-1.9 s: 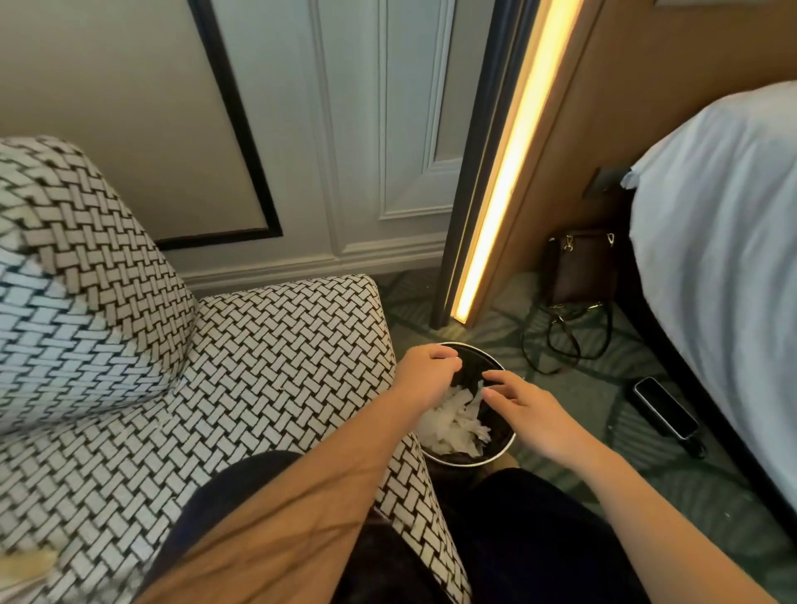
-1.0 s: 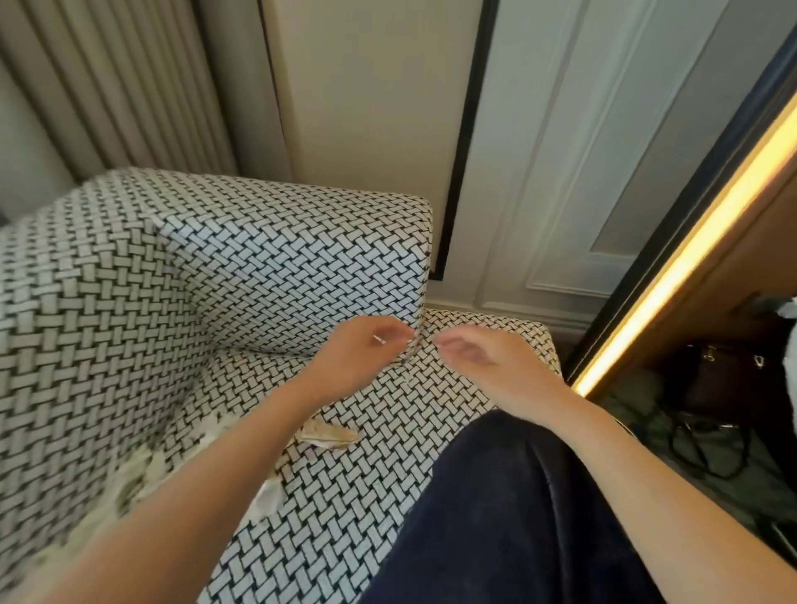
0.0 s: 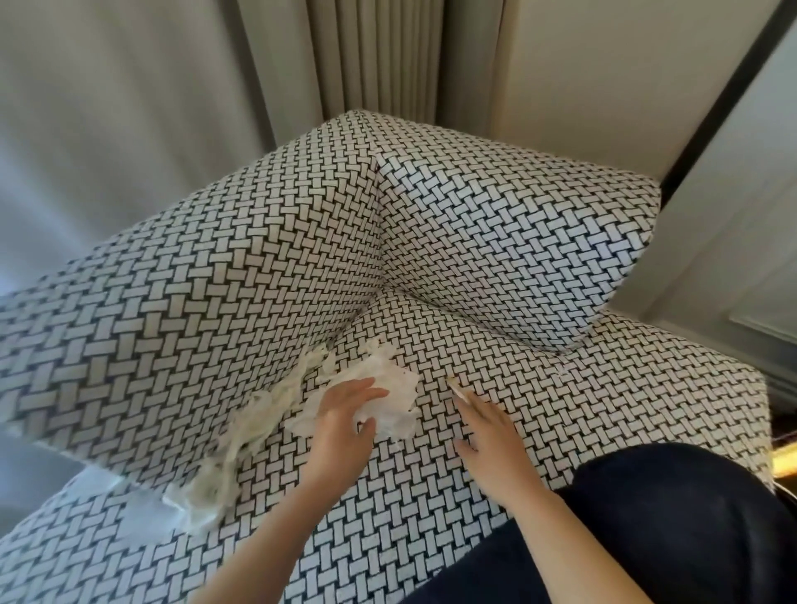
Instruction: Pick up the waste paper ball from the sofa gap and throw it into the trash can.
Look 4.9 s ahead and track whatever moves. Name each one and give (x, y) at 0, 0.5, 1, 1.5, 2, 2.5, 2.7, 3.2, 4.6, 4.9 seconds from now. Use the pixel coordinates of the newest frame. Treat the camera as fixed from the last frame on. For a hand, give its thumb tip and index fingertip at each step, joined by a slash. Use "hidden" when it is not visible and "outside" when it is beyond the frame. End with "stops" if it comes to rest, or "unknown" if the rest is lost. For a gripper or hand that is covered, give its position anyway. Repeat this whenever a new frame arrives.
tan paper wrapper: (458, 391) (465, 413) (472, 403) (611, 385) outside outside outside outside hidden hidden
folded white tissue: (391, 405) (379, 408) (393, 377) (556, 331) outside outside outside outside hidden hidden
left hand: (370, 417)/(389, 389) (346, 418)/(355, 405) (377, 365)/(379, 369) (569, 333)/(566, 323) outside outside outside outside (423, 342)/(437, 337) (348, 406)/(357, 385)
right hand: (452, 432)/(452, 383) (468, 420)/(455, 399) (479, 404)/(480, 402) (643, 390)/(634, 390) outside outside outside outside (565, 364)/(548, 360) (437, 406)/(431, 398)

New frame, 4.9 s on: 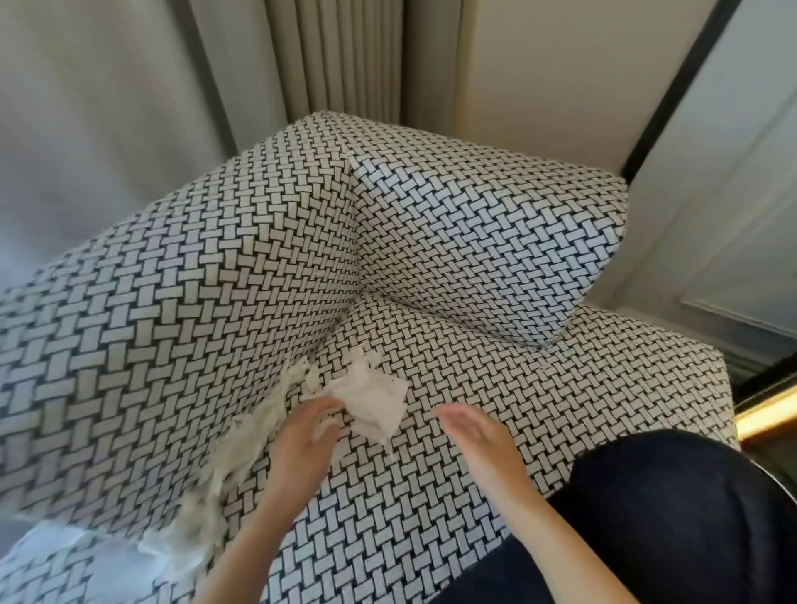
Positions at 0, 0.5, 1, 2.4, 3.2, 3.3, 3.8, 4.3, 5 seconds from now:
crumpled white tissue: (371, 396) (371, 396) (421, 405) (585, 406) outside outside (795, 521) hidden hidden
small crumpled white tissue: (329, 436) (329, 436) (334, 433) (526, 379) outside outside hidden hidden hidden
left hand: (339, 421)/(346, 398) (324, 474)/(361, 422) (313, 436)/(324, 382) (495, 382)/(498, 348) outside outside outside outside (502, 347)/(517, 335)
right hand: (435, 414)/(427, 405) (386, 451)/(391, 403) (448, 417)/(469, 390) (606, 380)/(612, 364) outside outside outside outside (567, 385)/(550, 375)

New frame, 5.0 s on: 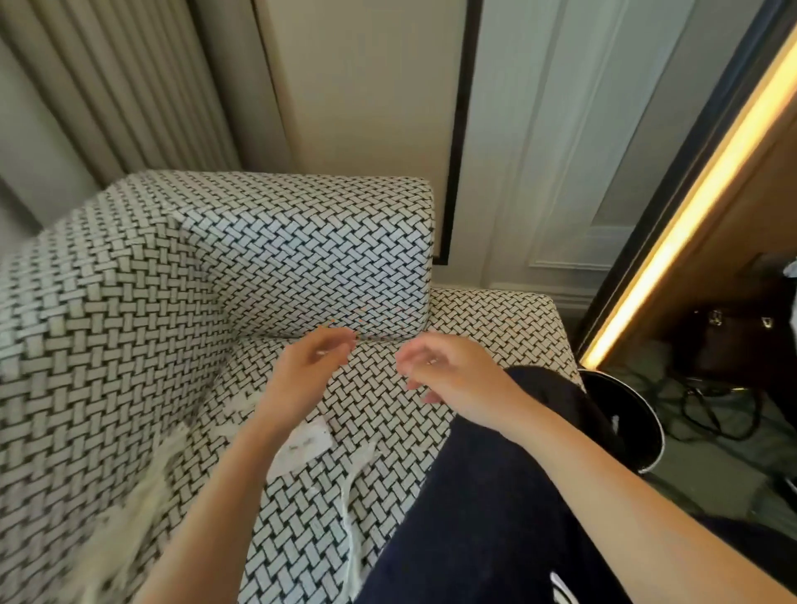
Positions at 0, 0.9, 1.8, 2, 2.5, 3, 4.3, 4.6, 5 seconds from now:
printed white paper tag: (301, 446) (301, 446) (262, 391) (280, 382) (456, 307) (660, 312) hidden hidden hidden
twisted white tissue strip: (351, 511) (336, 501) (339, 438) (354, 420) (573, 311) (668, 394) hidden hidden hidden
left hand: (350, 347)/(361, 332) (317, 460)/(287, 404) (255, 403)/(258, 400) (272, 396)/(275, 390) (450, 317)/(440, 295) (652, 328)/(651, 323) (664, 350)/(674, 352) (611, 304)/(618, 303) (398, 333)/(405, 325)
right hand: (399, 360)/(389, 357) (359, 496)/(343, 481) (349, 441)/(349, 449) (361, 425)/(357, 435) (556, 320)/(545, 317) (701, 393)/(689, 389) (682, 361)/(662, 359) (655, 301)/(635, 301) (469, 300)/(452, 296)

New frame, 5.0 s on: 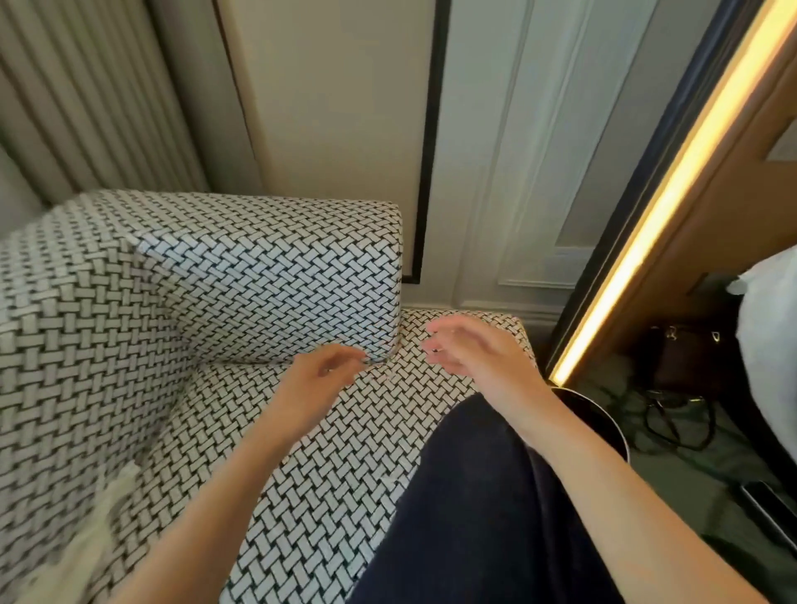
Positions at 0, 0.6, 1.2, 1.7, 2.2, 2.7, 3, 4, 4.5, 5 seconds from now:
shredded off-white tissue: (81, 550) (81, 550) (81, 550) (81, 550) (81, 550) (81, 550) (81, 550) (81, 550) (81, 550) (62, 580)
left hand: (366, 361)/(374, 352) outside outside outside outside outside outside outside outside outside/(87, 594)
right hand: (437, 328)/(420, 324) (147, 568)/(141, 551) outside outside outside outside outside outside outside outside/(209, 596)

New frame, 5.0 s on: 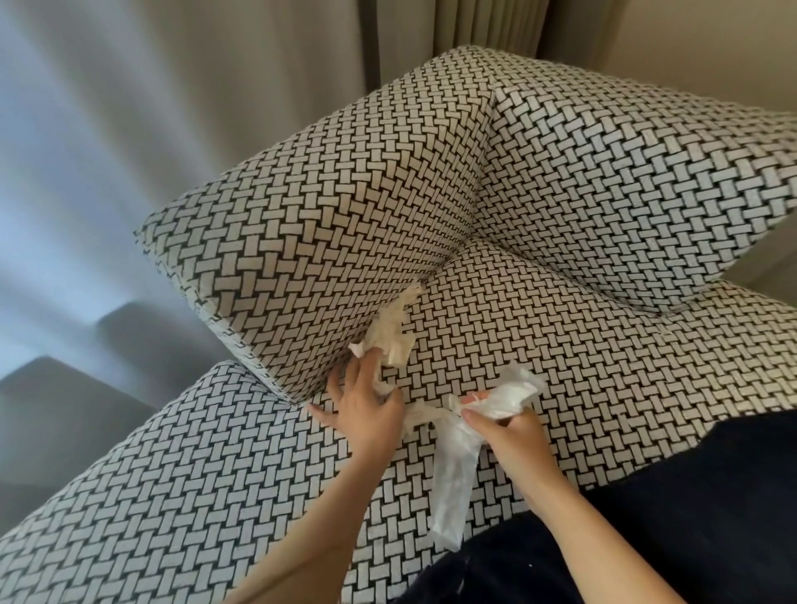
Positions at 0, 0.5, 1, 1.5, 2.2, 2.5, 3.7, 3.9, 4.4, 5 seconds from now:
long white tissue sheet: (467, 421) (479, 413) (494, 400) (657, 343) outside outside outside outside hidden hidden
small white tissue scrap: (384, 387) (405, 374) (435, 355) (607, 293) outside outside hidden hidden hidden hidden
shredded off-white tissue: (389, 331) (410, 328) stops
left hand: (393, 393)/(384, 350) (402, 381)/(410, 362) (433, 358)/(442, 340) (578, 277)/(597, 252) outside outside outside outside (558, 286)/(567, 281) (396, 368)/(413, 356)
right hand: (458, 412)/(461, 403) (481, 390)/(483, 380) (499, 388)/(501, 385) (659, 330)/(651, 339) outside outside outside outside (632, 293)/(615, 287) (451, 471)/(414, 423)

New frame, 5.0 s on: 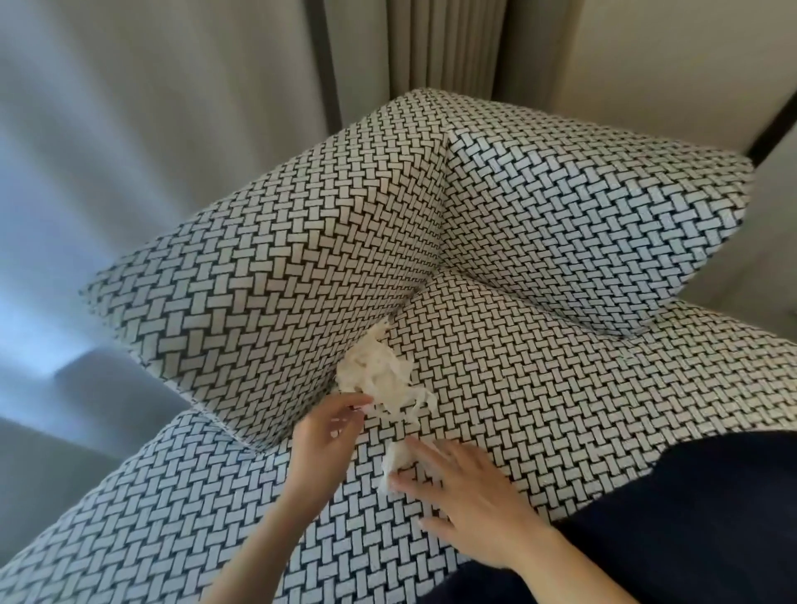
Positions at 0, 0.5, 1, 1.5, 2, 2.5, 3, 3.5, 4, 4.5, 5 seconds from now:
shredded off-white tissue: (380, 371) (387, 373) (400, 372) (434, 389) (461, 415) stops
torn white tissue piece: (401, 461) (432, 448) (477, 417) (505, 372) (633, 358) outside outside hidden hidden hidden hidden
white tissue wad: hidden hidden hidden (421, 349) (566, 309) outside outside outside hidden hidden hidden
left hand: (360, 412)/(376, 399) (375, 374)/(379, 348) (379, 358)/(384, 361) (423, 357)/(426, 347) (556, 305)/(549, 331) outside outside outside outside (698, 315)/(705, 309) (435, 361)/(442, 353)
right hand: (416, 520)/(380, 469) (438, 460)/(433, 447) (474, 427)/(470, 422) (514, 396)/(514, 393) (656, 363)/(652, 345) outside outside outside outside outside/(773, 294) (499, 392)/(510, 353)

